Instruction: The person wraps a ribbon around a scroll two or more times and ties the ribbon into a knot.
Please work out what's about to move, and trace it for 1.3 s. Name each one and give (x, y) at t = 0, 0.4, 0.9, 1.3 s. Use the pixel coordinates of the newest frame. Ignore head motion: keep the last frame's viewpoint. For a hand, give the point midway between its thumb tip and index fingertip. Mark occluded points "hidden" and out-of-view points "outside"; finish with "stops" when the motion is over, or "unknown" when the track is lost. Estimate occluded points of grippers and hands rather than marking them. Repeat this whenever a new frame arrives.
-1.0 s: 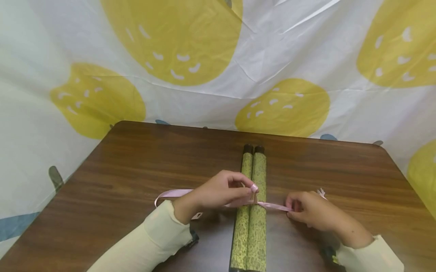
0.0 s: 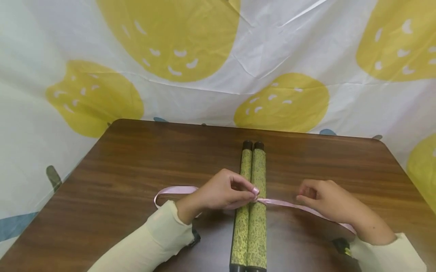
right hand: (289, 195) (321, 198) (305, 194) (263, 174)

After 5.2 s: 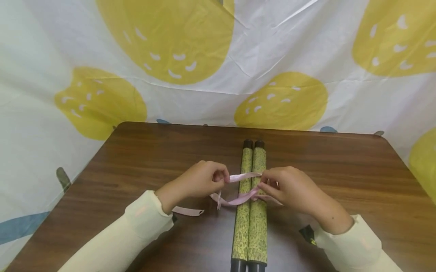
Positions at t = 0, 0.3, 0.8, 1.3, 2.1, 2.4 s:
left hand: (222, 180) (223, 204) (251, 234) (266, 242) (249, 183) (255, 187)

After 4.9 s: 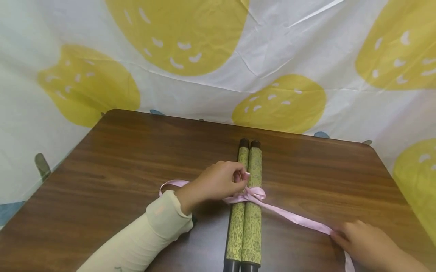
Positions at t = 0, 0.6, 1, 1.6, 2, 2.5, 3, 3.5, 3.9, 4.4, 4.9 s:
left hand: (241, 179) (240, 189) (249, 191) (248, 200) (247, 193) (248, 185) (248, 190) stops
right hand: (324, 232) (325, 224) (284, 202) (252, 191) (252, 189) (251, 188) (251, 194) (249, 194) (251, 192) (250, 195) (246, 194)

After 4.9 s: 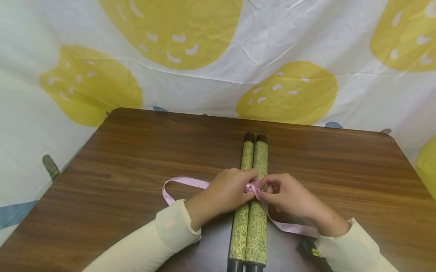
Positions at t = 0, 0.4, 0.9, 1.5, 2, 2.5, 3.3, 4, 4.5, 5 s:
pink satin ribbon: (254, 188) (258, 184) (261, 184) (261, 182) (260, 184) (260, 180) (261, 179) (258, 180) (257, 185) (254, 191)
left hand: (250, 186) (254, 181) (247, 169) (245, 168) (247, 170) (245, 162) (243, 162) (239, 162) (231, 170) (219, 181)
right hand: (250, 191) (254, 189) (258, 183) (264, 175) (265, 175) (269, 173) (279, 162) (279, 168) (287, 177) (291, 187)

